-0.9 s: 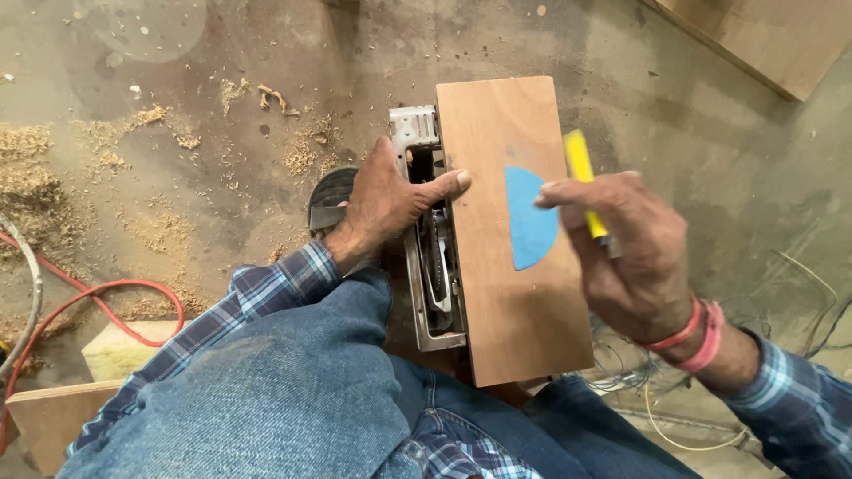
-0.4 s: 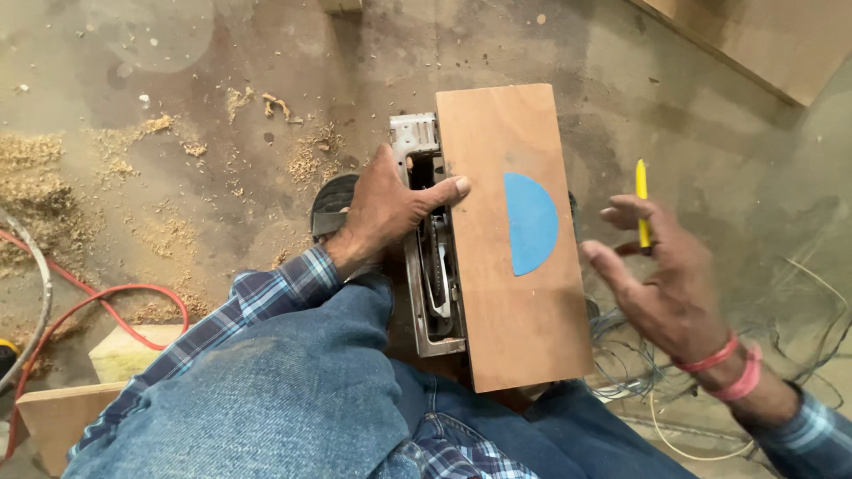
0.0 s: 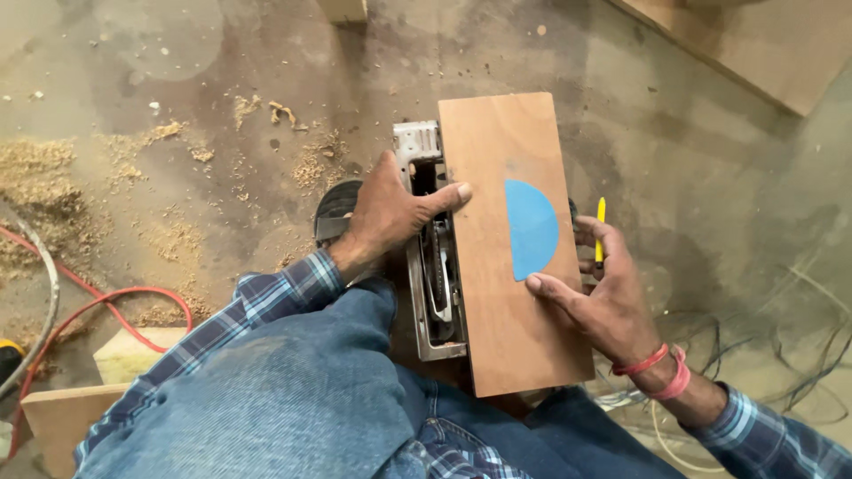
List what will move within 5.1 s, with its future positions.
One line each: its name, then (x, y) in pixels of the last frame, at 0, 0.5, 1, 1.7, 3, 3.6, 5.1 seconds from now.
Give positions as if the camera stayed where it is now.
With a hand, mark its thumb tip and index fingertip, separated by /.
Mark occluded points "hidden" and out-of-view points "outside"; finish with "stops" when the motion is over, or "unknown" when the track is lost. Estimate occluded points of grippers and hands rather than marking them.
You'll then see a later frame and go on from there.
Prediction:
wooden board with blue semicircle: (515, 245) (520, 243) (521, 242) (518, 245) (519, 245) (522, 243) (583, 203)
yellow pen: (600, 232) (596, 227) (595, 225) (595, 227) (595, 228) (598, 226) (662, 218)
left hand: (470, 190)/(446, 171) (395, 117)/(375, 145) (378, 126)/(370, 169) (367, 155)/(377, 157) (438, 182)/(398, 160) (472, 192)/(400, 144) (400, 136)/(393, 153)
right hand: (532, 282)/(574, 221) (534, 277)/(569, 220) (534, 274)/(568, 218) (532, 276)/(570, 219) (533, 277)/(570, 218) (535, 274)/(573, 219) (639, 237)/(636, 200)

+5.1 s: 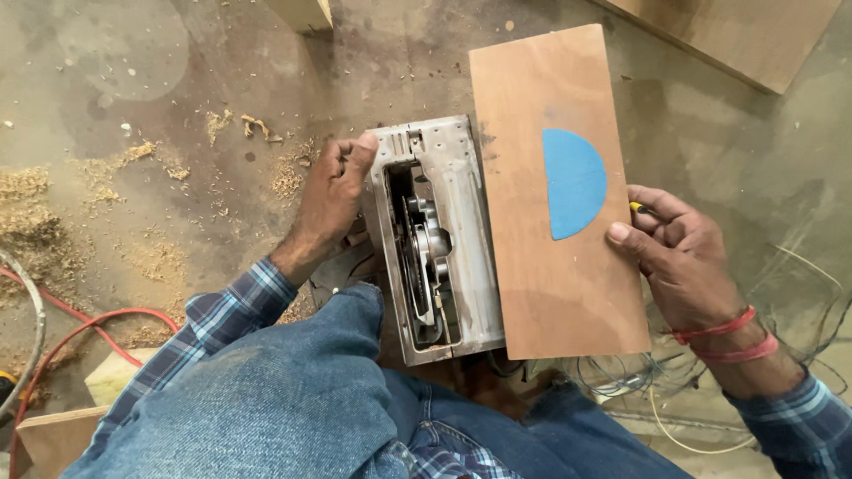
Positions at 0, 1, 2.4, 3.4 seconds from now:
wooden board with blue semicircle: (559, 197) (528, 232) (512, 233) (510, 215)
yellow pen: (638, 208) (596, 230) (576, 229) (580, 215)
left hand: (371, 142)/(368, 158) (365, 144)/(388, 168) (375, 156)/(390, 190) (375, 169)/(390, 195)
right hand: (615, 228)/(611, 191) (584, 250)/(577, 219) (566, 251)/(559, 220) (567, 231)/(563, 200)

